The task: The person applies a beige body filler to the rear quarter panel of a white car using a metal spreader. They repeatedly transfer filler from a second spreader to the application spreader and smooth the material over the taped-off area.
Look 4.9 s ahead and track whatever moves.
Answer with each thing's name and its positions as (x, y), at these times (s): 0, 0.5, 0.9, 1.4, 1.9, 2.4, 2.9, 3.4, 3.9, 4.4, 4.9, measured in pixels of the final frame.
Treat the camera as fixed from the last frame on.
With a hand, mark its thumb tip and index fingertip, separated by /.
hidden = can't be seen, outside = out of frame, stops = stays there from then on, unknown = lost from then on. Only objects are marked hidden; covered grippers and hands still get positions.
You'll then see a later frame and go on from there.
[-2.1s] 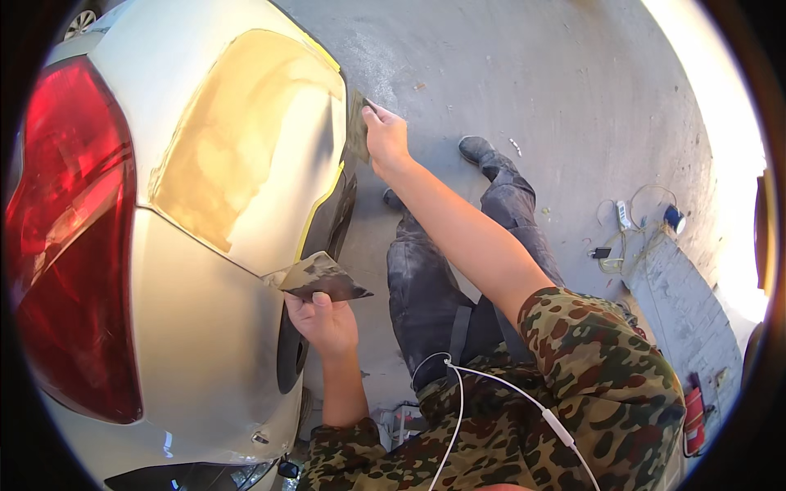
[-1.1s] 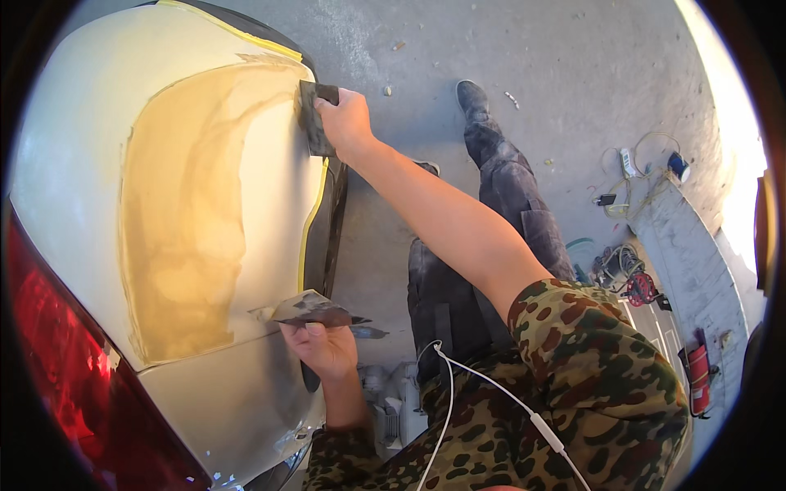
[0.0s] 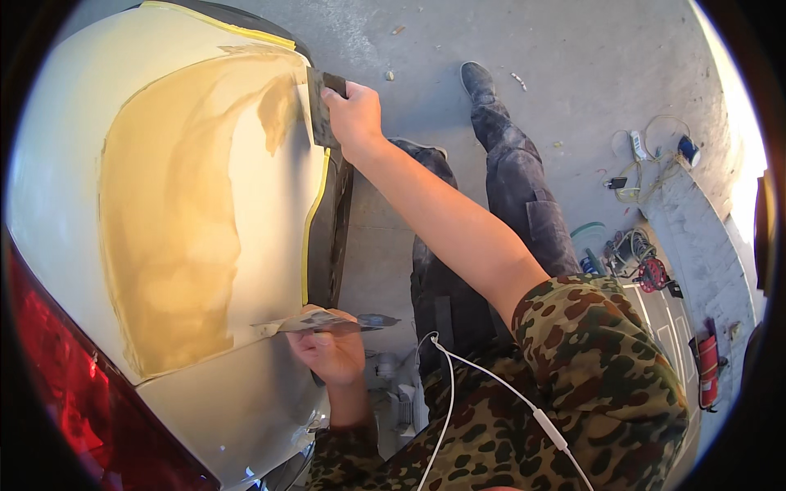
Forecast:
metal spreader with lump of filler: (314, 323) (321, 313) (320, 315) (324, 311) (316, 314) (319, 326) (316, 325) (322, 323) (313, 326) (320, 304) (401, 182)
dark rectangular metal spreader: (322, 107) (277, 110) (319, 97) (325, 122) (302, 115) (278, 174) (305, 94) (286, 187) (304, 82) (331, 162) (492, 166)
left hand: (325, 337)/(300, 313) (329, 330)/(310, 304) (329, 330)/(306, 307) (333, 323)/(309, 300) (328, 324)/(306, 303) (329, 332)/(313, 327) (328, 338)/(300, 309) (335, 333)/(308, 306) (338, 335)/(311, 305) (334, 316)/(320, 292) (397, 199)/(411, 186)
right hand: (322, 90)/(317, 93) (282, 120)/(279, 113) (325, 95)/(320, 88) (331, 123)/(328, 114) (308, 125)/(306, 111) (296, 196)/(290, 170) (310, 99)/(307, 95) (300, 193)/(292, 181) (311, 87)/(306, 82) (337, 165)/(329, 154) (504, 177)/(485, 162)

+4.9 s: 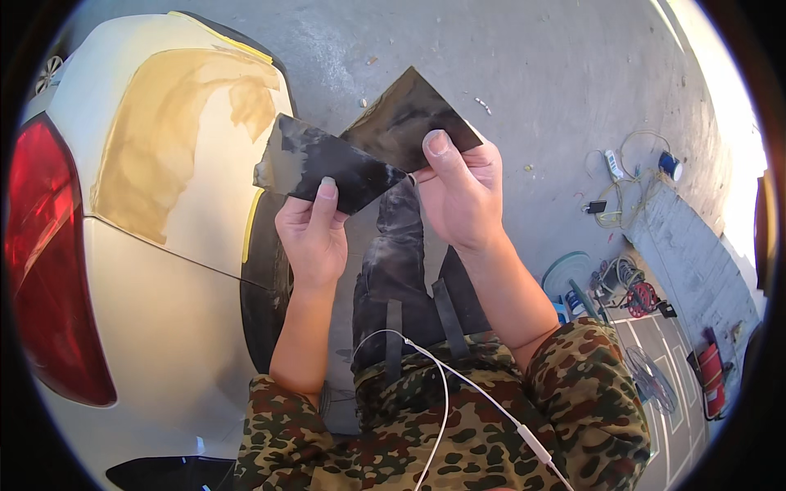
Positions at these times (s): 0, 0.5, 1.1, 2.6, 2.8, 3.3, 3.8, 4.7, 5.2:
metal spreader with lump of filler: (324, 164) (515, 119) (605, 180) (523, 135) (535, 136) (538, 143) (523, 143) (481, 175) (412, 190)
dark rectangular metal spreader: (408, 122) (573, 134) (605, 137) (560, 174) (555, 148) (595, 147) (543, 154) (577, 200) (522, 144)
left hand: (320, 184)/(335, 169) (525, 145)/(519, 155) (595, 183)/(601, 183) (519, 149)/(519, 165) (538, 155)/(529, 170) (531, 151)/(534, 157) (525, 164)/(511, 183) (480, 193)/(486, 192) (410, 213)/(420, 202)
right hand: (424, 132)/(400, 117) (574, 177)/(584, 159) (625, 136)/(603, 111) (567, 184)/(567, 165) (561, 176)/(563, 161) (607, 164)/(599, 151) (543, 179)/(546, 163) (574, 198)/(568, 181) (532, 130)/(523, 123)

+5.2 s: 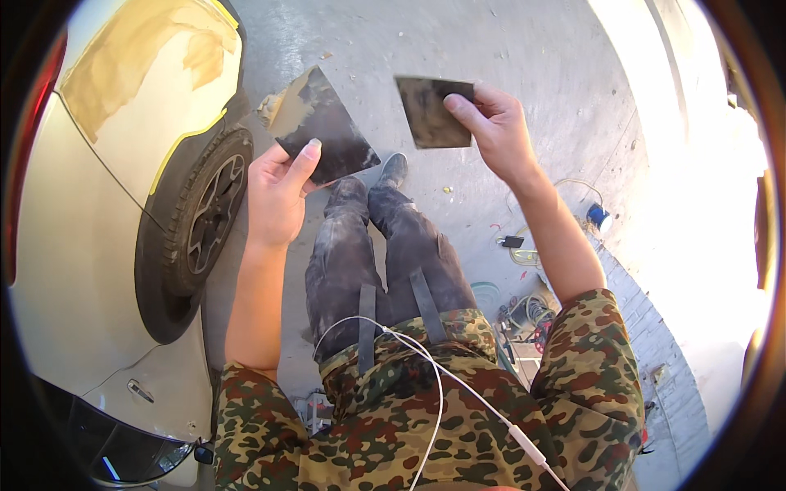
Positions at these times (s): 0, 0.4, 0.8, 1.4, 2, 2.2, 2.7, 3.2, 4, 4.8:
metal spreader with lump of filler: (319, 126) (247, 131) (236, 117) (320, 87) (316, 206) (306, 185) (282, 121) (279, 68) (254, 143) (264, 135)
dark rectangular metal spreader: (434, 113) (357, 144) (343, 82) (321, 33) (306, 156) (297, 141) (276, 72) (286, 27) (235, 89) (243, 114)
left hand: (311, 146)/(324, 141) (246, 147)/(257, 151) (238, 136)/(250, 135) (332, 96)/(343, 94) (331, 221)/(336, 212) (316, 195)/(329, 198) (291, 127)/(291, 119) (291, 74)/(299, 87) (262, 152)/(263, 148) (255, 136)/(259, 128)
right hand: (444, 98)/(439, 97) (364, 140)/(351, 125) (352, 66)/(354, 77) (452, 41)/(469, 54) (586, 250)/(598, 233) (469, 258)/(471, 232) (504, 227)/(503, 223) (299, 26)/(288, 32) (243, 89)/(230, 94) (261, 125)/(246, 132)

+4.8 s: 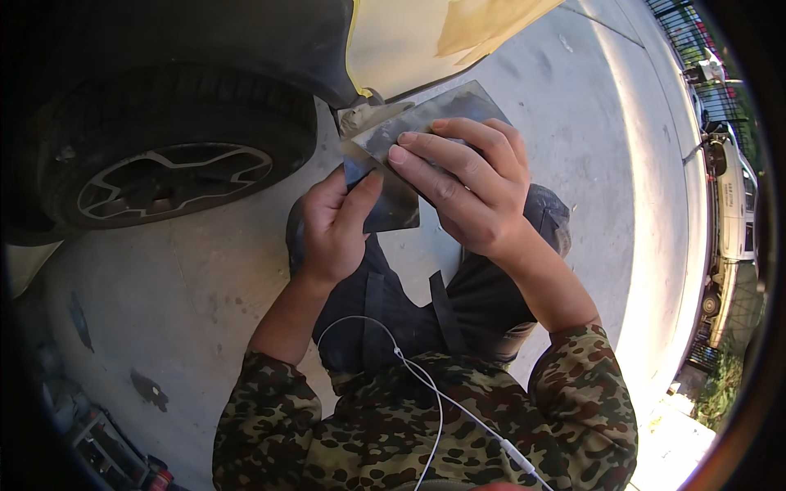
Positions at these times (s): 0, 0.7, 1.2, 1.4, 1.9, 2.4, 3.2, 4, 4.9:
metal spreader with lump of filler: (383, 190) (394, 194) (357, 198) (346, 209) (328, 221) (326, 224) (336, 221) (312, 227) (315, 221)
dark rectangular metal spreader: (432, 125) (426, 132) (500, 55) (501, 13) (507, 15) (501, 40) (478, 36) (480, 19) outside
left hand: (371, 175)/(388, 171) (385, 179)/(395, 178) (350, 206)/(357, 216) (337, 215)/(346, 222) (321, 228)/(330, 228) (318, 233)/(328, 231) (325, 226)/(335, 231) (306, 239)/(313, 229) (305, 229)/(315, 227)
right hand: (417, 176)/(402, 151) (419, 194)/(396, 163) (488, 87)/(484, 60) (469, 47)/(461, 21) (469, 44)/(467, 18) (462, 65)/(455, 42) (446, 61)/(434, 38) (433, 53)/(413, 31) (443, 30)/(412, 20)

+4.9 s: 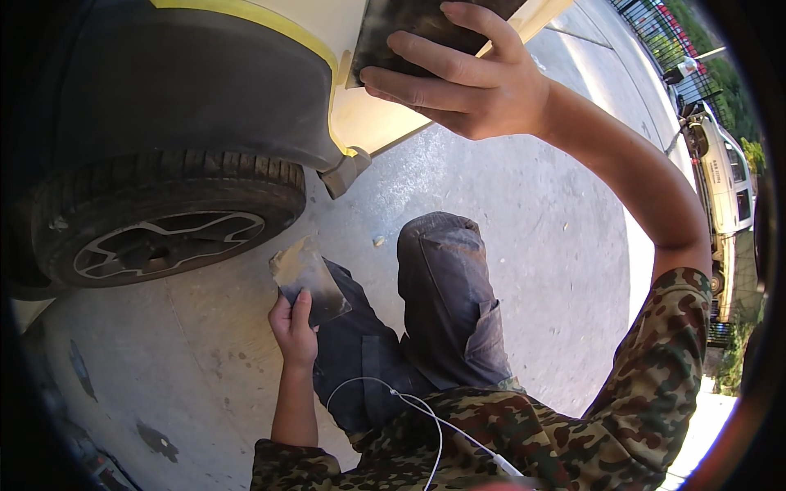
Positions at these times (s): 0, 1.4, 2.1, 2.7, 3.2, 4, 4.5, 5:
dark rectangular metal spreader: (424, 34) (428, 23) (427, 33) (446, 44) (439, 50) (423, 76) (425, 73) (426, 126)
right hand: (416, 85)/(383, 80) (411, 80)/(382, 75) (415, 85)/(387, 83) (418, 100)/(392, 94) (411, 102)/(380, 96) (399, 122)/(372, 124) (400, 112)/(366, 112) (446, 150)/(440, 129)

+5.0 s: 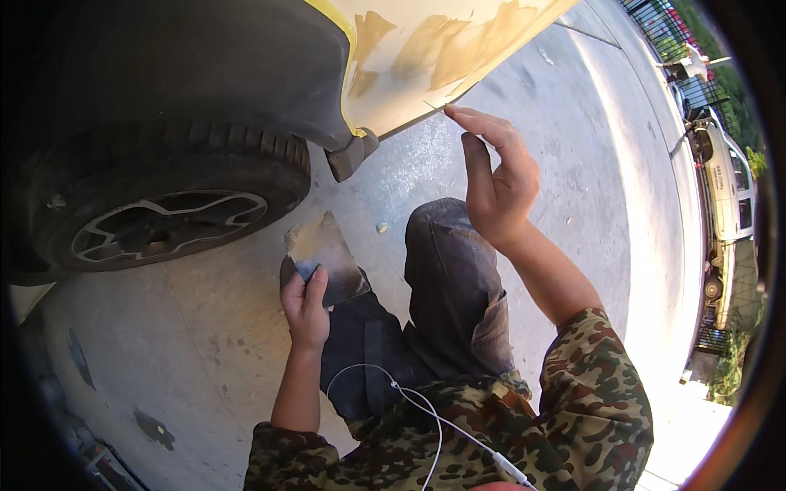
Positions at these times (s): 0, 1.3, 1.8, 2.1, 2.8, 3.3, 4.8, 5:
metal spreader with lump of filler: (324, 258) (303, 248) (311, 253) (331, 269) (341, 274) (349, 273) (332, 269) (335, 270)
dark rectangular metal spreader: (437, 108) (405, 229) (415, 223) (367, 216) (356, 221) (356, 221) (457, 85) (442, 90)
left hand: (317, 272)/(325, 261) (294, 258)/(303, 262) (305, 262)/(317, 270) (317, 262)/(335, 267) (327, 261)/(343, 252) (331, 259)/(347, 255) (325, 275)/(334, 271) (326, 276)/(336, 273)
right hand: (457, 133)/(452, 111) (401, 204)/(395, 195) (413, 206)/(411, 192) (376, 256)/(352, 243) (364, 266)/(334, 251) (368, 269)/(341, 248) (417, 129)/(401, 120) (406, 129)/(393, 118)

